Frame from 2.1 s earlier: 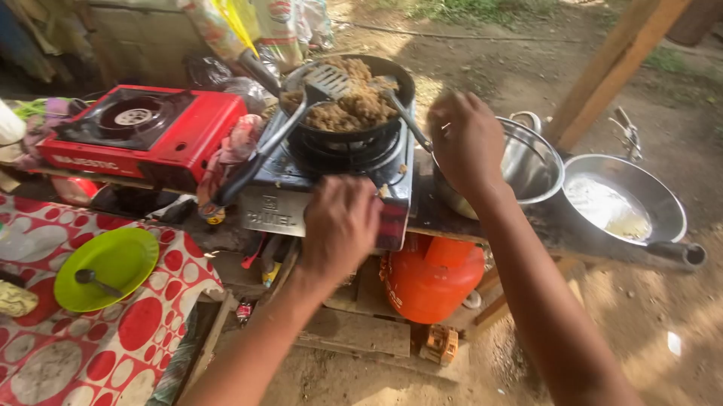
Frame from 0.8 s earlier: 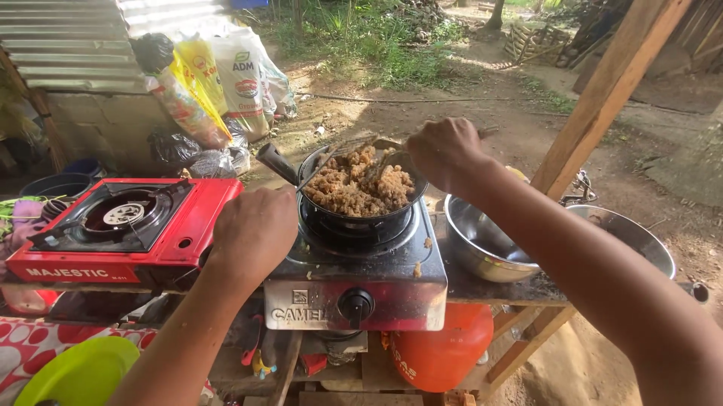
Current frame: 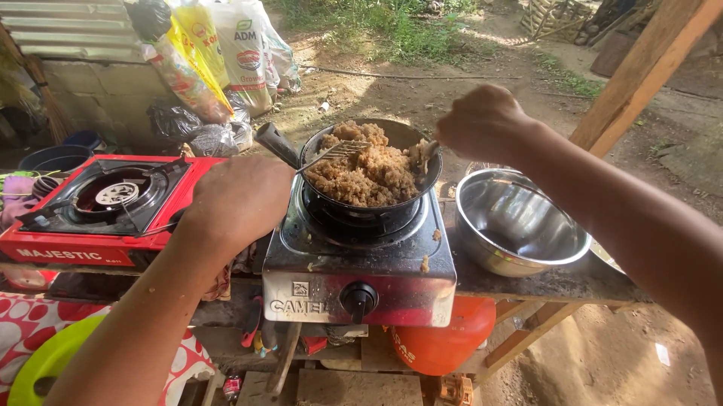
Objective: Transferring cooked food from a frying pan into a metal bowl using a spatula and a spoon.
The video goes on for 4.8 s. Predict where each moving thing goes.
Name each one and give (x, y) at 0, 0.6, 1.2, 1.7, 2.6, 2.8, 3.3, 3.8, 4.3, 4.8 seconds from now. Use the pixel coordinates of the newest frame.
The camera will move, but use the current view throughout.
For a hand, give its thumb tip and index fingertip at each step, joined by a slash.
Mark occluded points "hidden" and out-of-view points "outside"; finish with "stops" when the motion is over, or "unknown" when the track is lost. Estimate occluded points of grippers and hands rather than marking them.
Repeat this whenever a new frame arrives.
slotted metal spatula with black handle: (312, 164) (327, 161) (317, 160) (323, 169) (337, 167) (338, 169) (338, 160) (411, 136) (565, 193) (609, 243)
small all-steel turner: (435, 145) (448, 174) (443, 138) (449, 171) (446, 179) (446, 174) (442, 162) (507, 149) (617, 220) (601, 225)
left hand: (270, 186)/(271, 188) (289, 186)/(294, 187) (285, 175)/(286, 176) (280, 190)/(282, 197) (314, 185)/(319, 179) (316, 184)/(323, 179) (309, 179)/(305, 182) (360, 162)/(357, 166) (513, 204)/(510, 206) (544, 248)/(543, 245)
right hand: (461, 137)/(480, 135) (467, 178)/(463, 177) (467, 122)/(489, 128) (467, 169)/(478, 171) (464, 185)/(459, 190) (462, 179)/(458, 180) (461, 170)/(458, 170) (527, 158)/(525, 154) (641, 230)/(637, 230) (617, 226)/(637, 247)

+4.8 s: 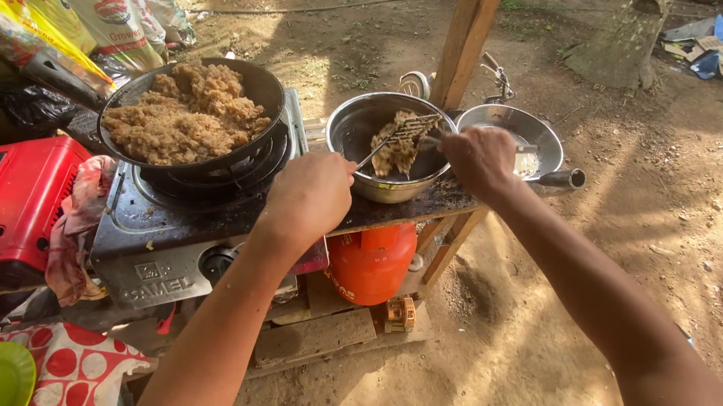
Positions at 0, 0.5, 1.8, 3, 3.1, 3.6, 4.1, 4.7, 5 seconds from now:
slotted metal spatula with black handle: (369, 156) (361, 147) (371, 153) (367, 143) (361, 145) (349, 157) (349, 166) (340, 153) (335, 148)
small all-steel turner: (434, 142) (422, 132) (439, 137) (431, 134) (443, 133) (428, 128) (416, 139) (417, 142) (437, 140)
left hand: (341, 175)/(350, 172) (339, 177)/(339, 183) (341, 181)/(339, 184) (343, 176)/(345, 176) (347, 171)/(340, 180) (333, 178)/(317, 181) (335, 181)/(319, 188) (329, 178)/(313, 190) (329, 173)/(311, 192)
right hand: (446, 140)/(465, 156) (431, 139)/(456, 147) (457, 139)/(474, 161) (440, 142)/(456, 163) (456, 137)/(471, 161) (462, 143)/(443, 125) (436, 150)/(426, 132) (444, 166)/(429, 146) (452, 153)/(448, 149)

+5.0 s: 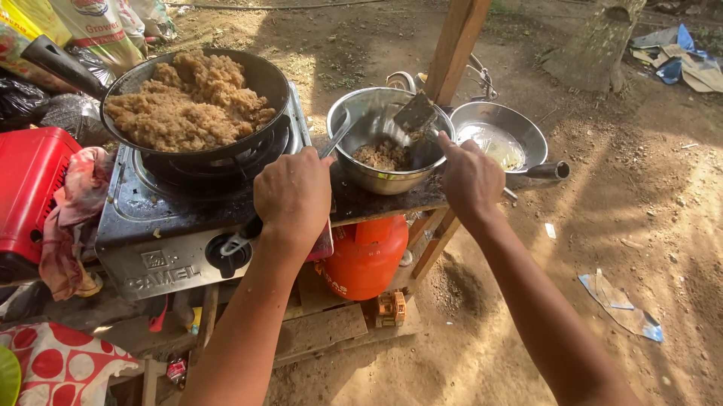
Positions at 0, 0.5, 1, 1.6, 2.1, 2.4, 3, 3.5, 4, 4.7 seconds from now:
slotted metal spatula with black handle: (337, 138) (353, 153) (353, 143) (375, 157) (376, 151) (355, 151) (346, 156) (368, 160) (364, 166) (352, 159)
small all-steel turner: (433, 133) (423, 136) (428, 142) (422, 143) (453, 136) (429, 161) (418, 172) (423, 164) (419, 157) (435, 121)
left hand: (332, 162)/(313, 182) (338, 175)/(322, 201) (339, 179)/(331, 204) (361, 196)/(356, 209) (360, 194)/(359, 208) (360, 175)/(366, 189) (361, 170)/(365, 180) (371, 175)/(373, 183) (372, 208)/(379, 206) (342, 185)/(330, 185)
right hand: (447, 145)/(442, 142) (446, 145)/(430, 132) (438, 153)/(458, 169) (434, 153)/(454, 180) (473, 147)/(488, 183) (449, 172)/(459, 201) (439, 182)/(451, 207) (430, 170)/(439, 202) (425, 168)/(441, 193) (447, 138)/(457, 164)

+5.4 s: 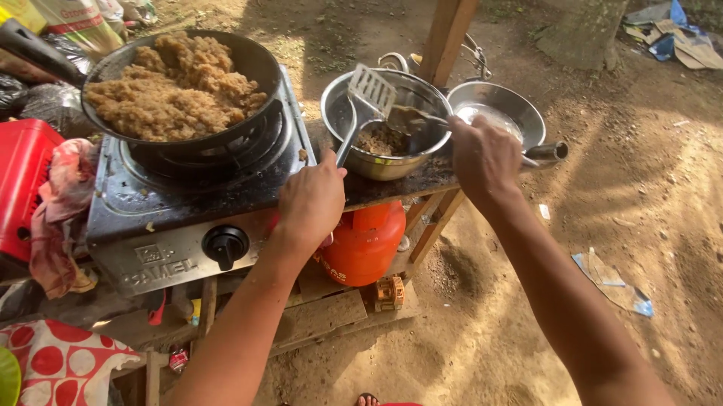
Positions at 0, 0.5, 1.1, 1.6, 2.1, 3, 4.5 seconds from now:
slotted metal spatula with black handle: (349, 141) (341, 107) (286, 79) (267, 50) (292, 68) (242, 17) (260, 66)
small all-steel turner: (437, 122) (310, 127) (218, 123) (62, 98) (104, 105) (112, 102) (62, 100)
left hand: (341, 168)/(331, 178) (346, 141)/(356, 154) (256, 148)/(252, 151) (57, 101)/(28, 99) (47, 74)/(43, 75) (69, 100)/(71, 107) (130, 72)/(132, 80)
right hand: (455, 123)/(457, 138) (339, 157)/(323, 160) (277, 89)/(264, 103) (298, 19)/(308, 21) (328, 36)/(330, 41) (256, 24)/(274, 24) (251, 74)/(281, 64)

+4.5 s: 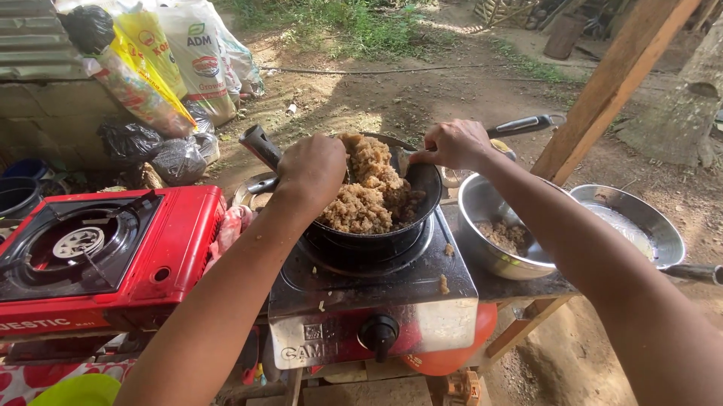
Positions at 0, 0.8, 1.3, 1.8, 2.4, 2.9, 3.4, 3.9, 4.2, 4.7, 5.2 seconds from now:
slotted metal spatula with black handle: (420, 159) (444, 132) (454, 160) (587, 154) (603, 197) (629, 200) (572, 214) (594, 173) (587, 224) (595, 201) (577, 206)
small all-steel turner: (269, 184) (364, 134) (377, 144) (427, 103) (471, 185) (473, 205) (482, 203) (460, 193) (464, 189) (454, 188) (474, 213)
left hand: (328, 164)/(325, 169) (342, 125)/(336, 129) (351, 124)/(340, 127) (487, 125)/(476, 118) (513, 183)/(499, 182) (519, 207)/(505, 207) (519, 220)/(514, 217) (506, 205)/(501, 204) (501, 204)/(488, 198) (493, 205)/(478, 194) (516, 212)/(506, 211)
right hand: (413, 166)/(439, 158) (442, 139)/(474, 145) (452, 162)/(482, 165) (582, 162)/(620, 158) (613, 196)/(650, 210) (585, 208)/(609, 220) (595, 207)/(621, 220) (600, 169)/(630, 188) (608, 215)/(631, 225) (606, 203)/(639, 224) (607, 204)/(625, 225)

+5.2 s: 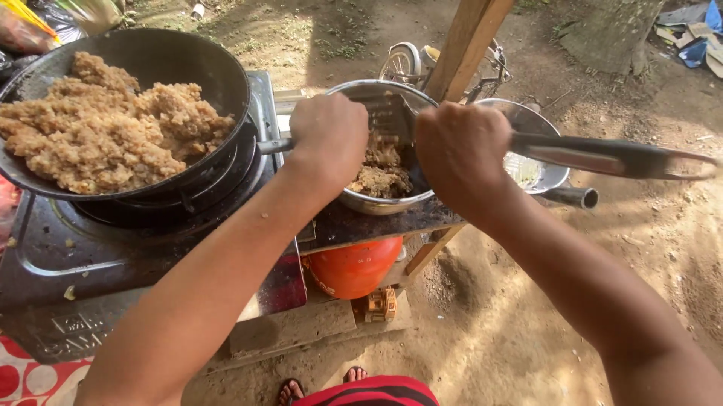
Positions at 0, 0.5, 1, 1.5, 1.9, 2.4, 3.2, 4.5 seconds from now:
slotted metal spatula with black handle: (415, 126) (494, 159) (472, 110) (468, 120) (448, 145) (445, 140) (192, 15) (238, 97)
small all-steel turner: (284, 144) (361, 122) (348, 135) (350, 146) (342, 151) (339, 159) outside outside
left hand: (339, 139)/(328, 139) (339, 137)/(333, 143) (322, 158)/(314, 154) (328, 162)/(323, 168) (341, 156)/(342, 179) (339, 171)/(340, 185) outside outside
right hand: (448, 122)/(465, 147) (446, 138)/(454, 160) (480, 111)/(492, 135) (474, 124)/(485, 141) (479, 158)/(465, 151) (473, 151)/(451, 139) outside/(234, 26) (239, 108)/(271, 73)

